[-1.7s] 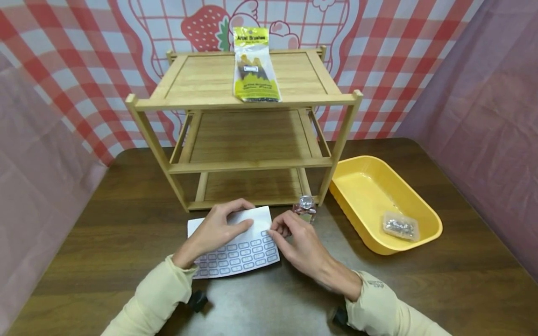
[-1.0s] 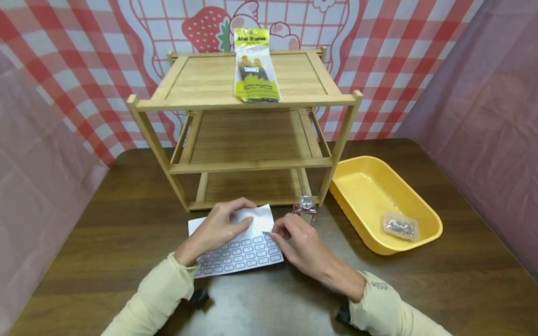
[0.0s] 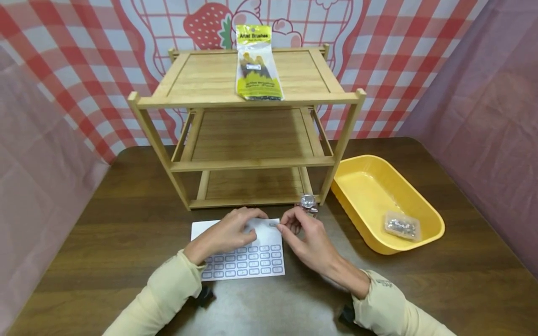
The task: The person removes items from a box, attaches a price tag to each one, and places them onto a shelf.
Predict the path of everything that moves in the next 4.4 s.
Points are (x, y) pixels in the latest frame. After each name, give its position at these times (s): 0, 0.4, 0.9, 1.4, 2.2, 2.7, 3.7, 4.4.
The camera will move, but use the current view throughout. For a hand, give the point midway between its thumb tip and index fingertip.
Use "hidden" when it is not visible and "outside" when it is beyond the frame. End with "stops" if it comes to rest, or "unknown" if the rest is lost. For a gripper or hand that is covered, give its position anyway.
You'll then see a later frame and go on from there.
small blue-bordered price sticker: (273, 224) (275, 223) (276, 224) (276, 223) (278, 223) (278, 222) (286, 223) (299, 221)
left hand: (267, 225) (267, 229) (265, 229) (264, 229) (268, 224) (277, 218) (287, 222) (300, 220)
right hand: (285, 226) (287, 225) (288, 225) (290, 225) (291, 224) (290, 223) (298, 221) (312, 222)

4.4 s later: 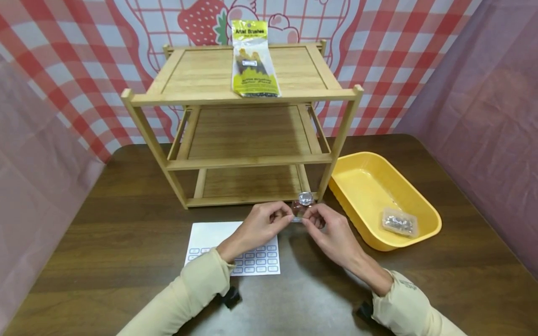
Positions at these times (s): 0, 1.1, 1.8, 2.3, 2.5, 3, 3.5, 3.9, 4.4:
small blue-bordered price sticker: (297, 219) (303, 216) (304, 211) stops
right hand: (310, 220) (315, 215) stops

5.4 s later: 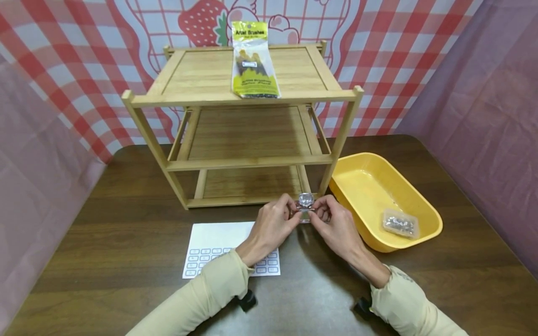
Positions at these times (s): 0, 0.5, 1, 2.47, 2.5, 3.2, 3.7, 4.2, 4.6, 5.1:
small blue-bordered price sticker: (305, 211) (305, 210) (305, 210) (305, 210) (305, 210) (304, 206) (302, 206) (302, 201) (302, 197) (298, 194)
glass perfume bottle: (305, 209) (305, 209) (305, 209) (305, 210) (305, 210) (303, 210) (301, 210) (301, 206) (301, 202) (297, 199)
left hand: (302, 211) (300, 212) (299, 209) (302, 208) (302, 208) (300, 204) (298, 204) (290, 203) (274, 198) (249, 191)
right hand: (317, 211) (319, 211) (321, 209) (313, 210) (313, 210) (312, 209) (312, 209) (313, 205) (313, 201) (310, 197)

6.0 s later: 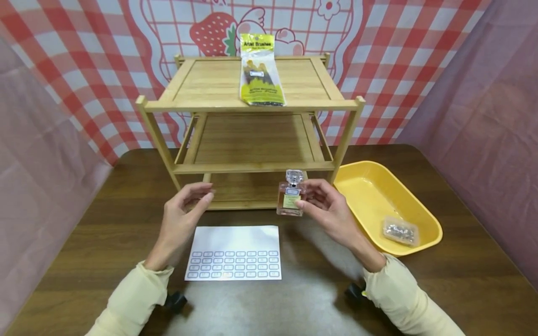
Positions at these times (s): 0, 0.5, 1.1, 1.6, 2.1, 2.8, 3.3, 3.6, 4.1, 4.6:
small blue-bordered price sticker: (293, 191) (291, 187) (287, 181) (284, 177) (282, 174) (281, 169) (278, 162) (276, 158) (272, 153) (267, 148)
glass perfume bottle: (292, 196) (291, 191) (286, 186) (283, 181) (281, 178) (280, 173) (277, 167) (275, 163) (272, 158) (267, 153)
left hand: (218, 190) (204, 189) (189, 182) (179, 175) (175, 169) (174, 163) (177, 160) stops
right hand: (304, 195) (303, 191) (300, 185) (296, 181) (295, 177) (294, 173) (291, 167) (289, 163) (286, 157) (279, 152)

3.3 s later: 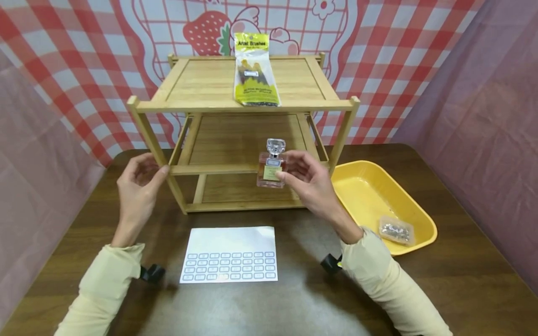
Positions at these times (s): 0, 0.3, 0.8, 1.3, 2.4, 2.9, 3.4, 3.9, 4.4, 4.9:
small blue-bordered price sticker: (273, 162) (271, 159) (267, 154) (262, 148) (252, 139) stops
glass perfume bottle: (272, 167) (270, 163) (267, 158) (262, 153) (253, 143) stops
right hand: (286, 168) (284, 163) (281, 158) (274, 153) (266, 143) (263, 140) stops

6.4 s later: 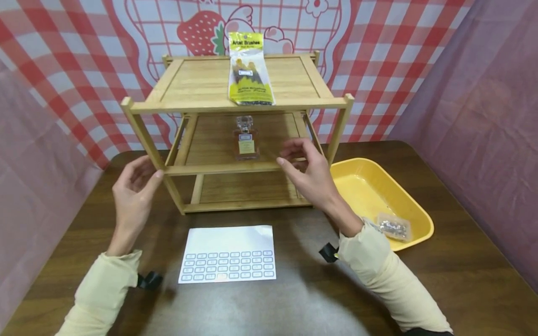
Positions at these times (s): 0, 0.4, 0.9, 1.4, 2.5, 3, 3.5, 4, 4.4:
left hand: (165, 164) (162, 170) (187, 181) (220, 191) (244, 196) (250, 196) (268, 198) (287, 200) (302, 203)
right hand: (287, 153) (290, 159) (295, 169) (306, 176) (321, 182) (327, 181) (340, 183) (350, 185) (360, 190)

